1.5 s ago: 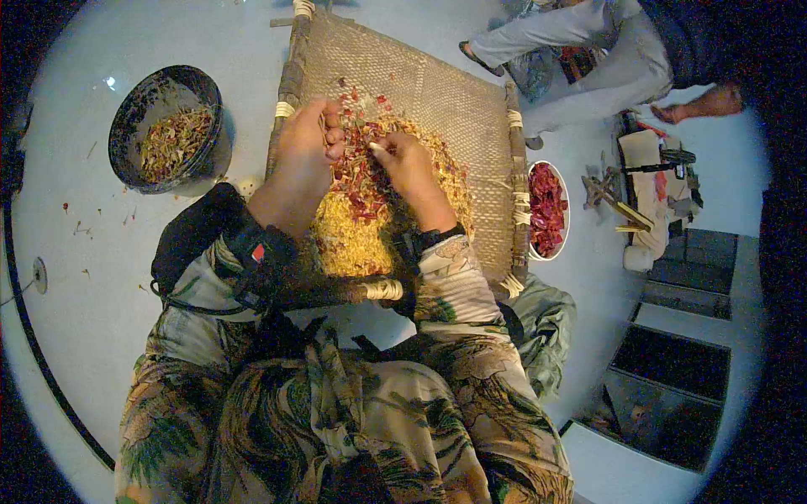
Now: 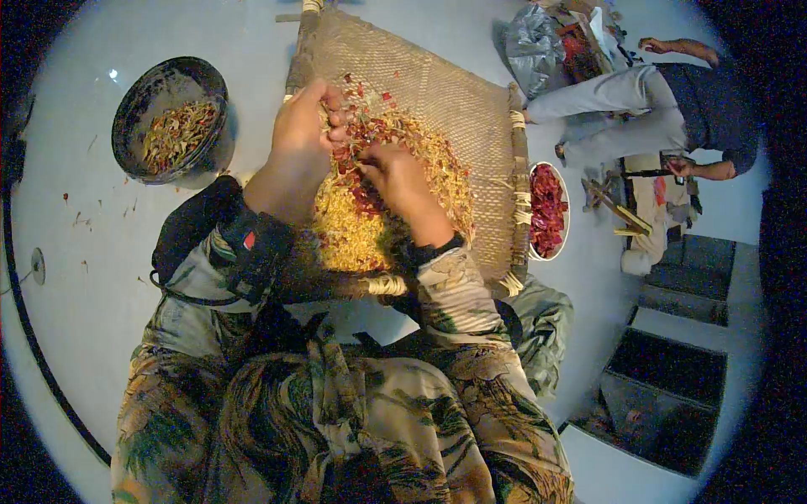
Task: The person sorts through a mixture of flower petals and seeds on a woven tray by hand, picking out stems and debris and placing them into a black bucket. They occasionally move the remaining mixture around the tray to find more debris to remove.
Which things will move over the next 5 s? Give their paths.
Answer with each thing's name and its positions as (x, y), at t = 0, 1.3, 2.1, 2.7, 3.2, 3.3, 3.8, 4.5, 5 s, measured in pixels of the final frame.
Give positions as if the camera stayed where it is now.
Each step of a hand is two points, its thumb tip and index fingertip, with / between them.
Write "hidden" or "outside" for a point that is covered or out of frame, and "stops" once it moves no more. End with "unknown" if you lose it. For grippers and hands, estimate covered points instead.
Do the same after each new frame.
bunch of dried stems: (328, 120) (341, 131) (332, 118) (364, 133) (231, 81) (173, 80) hidden hidden hidden
left hand: (323, 83)/(332, 97) (337, 98)/(350, 112) (330, 87)/(343, 101) (363, 98)/(380, 122) (230, 43)/(247, 48) (170, 49)/(186, 56) (203, 49)/(223, 49) (301, 75)/(315, 73) (300, 74)/(313, 75)
right hand: (365, 166)/(369, 154) (400, 131)/(397, 136) (395, 136)/(401, 131) (405, 136)/(400, 145) (429, 156)/(437, 157) (426, 159)/(435, 159) (372, 128)/(381, 125) (380, 110)/(382, 109) (370, 117)/(374, 112)

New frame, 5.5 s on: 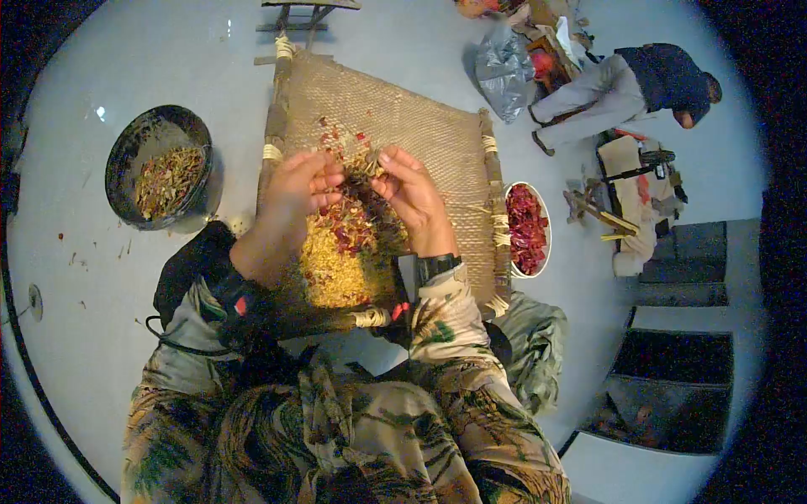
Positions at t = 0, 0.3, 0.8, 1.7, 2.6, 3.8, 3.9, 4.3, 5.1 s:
bunch of dried stems: (367, 168) (357, 184) (342, 202) hidden hidden hidden hidden hidden hidden
left hand: (320, 153)/(328, 159) (343, 160)/(363, 152) (342, 165)/(346, 177) (318, 163)/(320, 175) (299, 166)/(303, 177) (308, 180)/(310, 194) (306, 180)/(307, 194) (304, 174)/(308, 190) (309, 175)/(309, 184)
right hand: (384, 157)/(381, 151) (363, 183)/(361, 180) (395, 212)/(396, 203) (442, 353)/(444, 346) (452, 361)/(455, 350) (453, 362)/(456, 351) (454, 363)/(455, 351) (451, 360)/(453, 350) (400, 312)/(402, 295)

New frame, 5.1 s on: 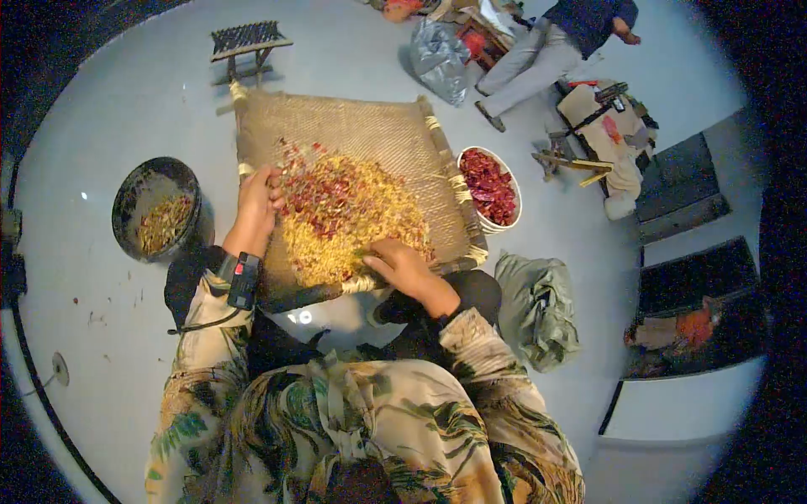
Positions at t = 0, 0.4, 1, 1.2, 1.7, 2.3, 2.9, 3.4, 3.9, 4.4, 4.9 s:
bunch of dried stems: hidden (275, 186) (280, 183) (282, 182) (284, 184) (309, 199) (332, 215) (327, 218) (329, 212) (331, 211) (320, 213)
left hand: (271, 169)/(273, 174) (270, 161)/(277, 166) (278, 160)/(284, 167) (279, 159)/(286, 166) (281, 160)/(288, 166) (310, 176)/(313, 184) (345, 191)/(341, 202) (340, 199)/(336, 205) (335, 186)/(334, 201) (333, 182)/(346, 199) (323, 190)/(328, 195)
right hand: (370, 261)/(371, 250) (328, 241)/(327, 229) (363, 203)/(365, 193) (356, 203)/(357, 190) (362, 195)/(363, 202) (358, 199)/(361, 204) (348, 201)/(349, 205) (342, 210)/(345, 214) (346, 208)/(346, 212) (341, 205)/(346, 206) (355, 204)/(354, 205)

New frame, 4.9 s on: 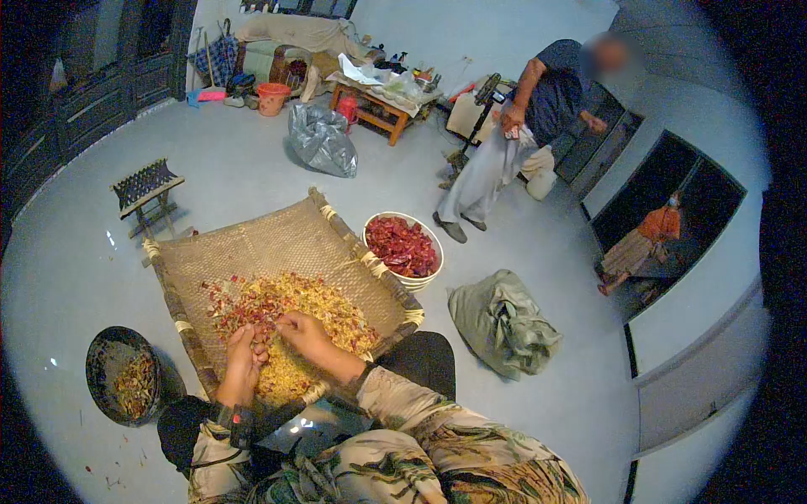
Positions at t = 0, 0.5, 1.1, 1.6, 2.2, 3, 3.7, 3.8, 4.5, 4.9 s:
bunch of dried stems: (253, 346) (251, 349) (251, 347) (245, 343) (237, 337) (241, 336) (249, 340) (248, 339) (253, 341) (264, 344)
left hand: (248, 326)/(254, 329) (247, 327)/(250, 330) (244, 325)/(250, 328) (245, 323)/(252, 326) (231, 319)/(237, 322) (234, 317)/(241, 321) (243, 322)/(248, 325) (243, 321)/(248, 326) (248, 322)/(254, 328) (260, 323)/(270, 334)
right hand: (280, 327)/(280, 327) (286, 329)/(290, 329) (285, 331)/(289, 333) (287, 331)/(292, 334) (305, 315)/(311, 315) (298, 297)/(306, 295) (307, 316)/(312, 315) (307, 315)/(311, 315) (307, 314)/(313, 313) (297, 315)/(297, 319)

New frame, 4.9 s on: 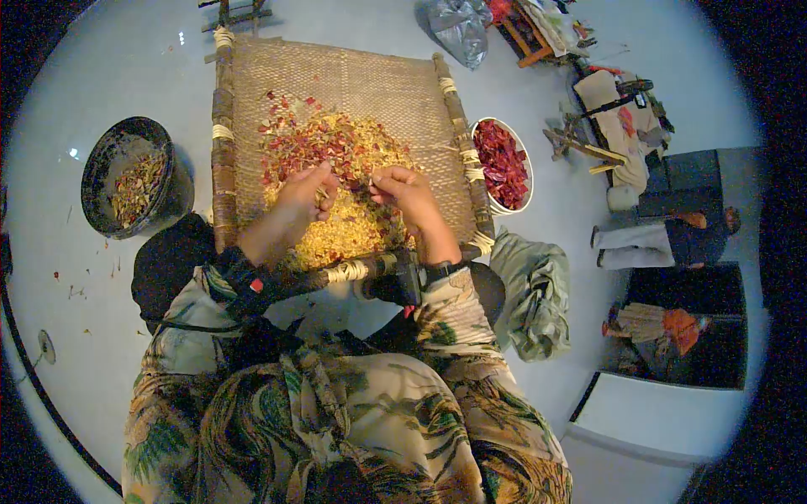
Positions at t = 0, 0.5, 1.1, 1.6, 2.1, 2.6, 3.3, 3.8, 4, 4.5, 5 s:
bunch of dried stems: (320, 194) (321, 197) (321, 198) (322, 197) (322, 198) (332, 205) (118, 140) hidden hidden hidden hidden
left hand: (330, 166)/(334, 185) (326, 170)/(335, 188) (325, 169)/(333, 188) (325, 169)/(333, 185) (328, 169)/(333, 189) (337, 171)/(344, 196) (112, 111)/(131, 113) (147, 107)/(167, 100) (213, 120)/(231, 115) (217, 132)/(230, 131) (216, 124)/(229, 126)
right hand: (376, 177)/(373, 182) (415, 196)/(416, 190) (437, 187)/(442, 186) (422, 196)/(429, 194) (418, 193)/(425, 195) (354, 200)/(354, 201) (380, 200)/(378, 197) (301, 147)/(301, 141) (291, 150)/(287, 143) (348, 128)/(355, 124) (340, 129)/(344, 133)

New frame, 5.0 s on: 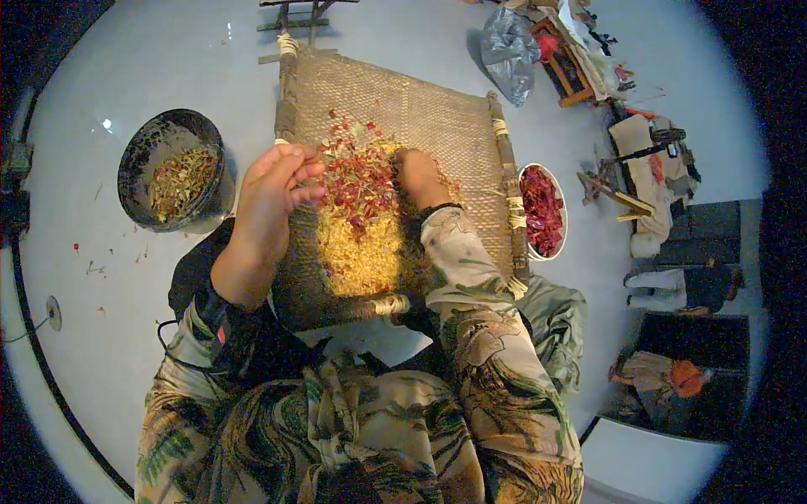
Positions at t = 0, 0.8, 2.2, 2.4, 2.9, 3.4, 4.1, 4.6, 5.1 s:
small bunch of stems with red bits: (398, 159) (380, 199) (386, 217) (392, 216) (392, 234) (398, 241) (348, 204) (344, 202) (334, 196)
left hand: (299, 150)/(310, 153) (354, 182)/(367, 195) (383, 204)/(379, 207) (387, 208)/(382, 212) (394, 219)/(385, 226) (405, 235)/(396, 237) (361, 176)/(354, 186) (348, 177)/(345, 183) (336, 174)/(334, 182)
right hand: (400, 161)/(402, 165) (388, 197)/(385, 194) (395, 227)/(393, 224) (397, 224)/(392, 226) (396, 235)/(394, 238) (408, 245)/(404, 248) (411, 252)/(412, 254) (416, 253)/(419, 250) (402, 264)/(403, 262)

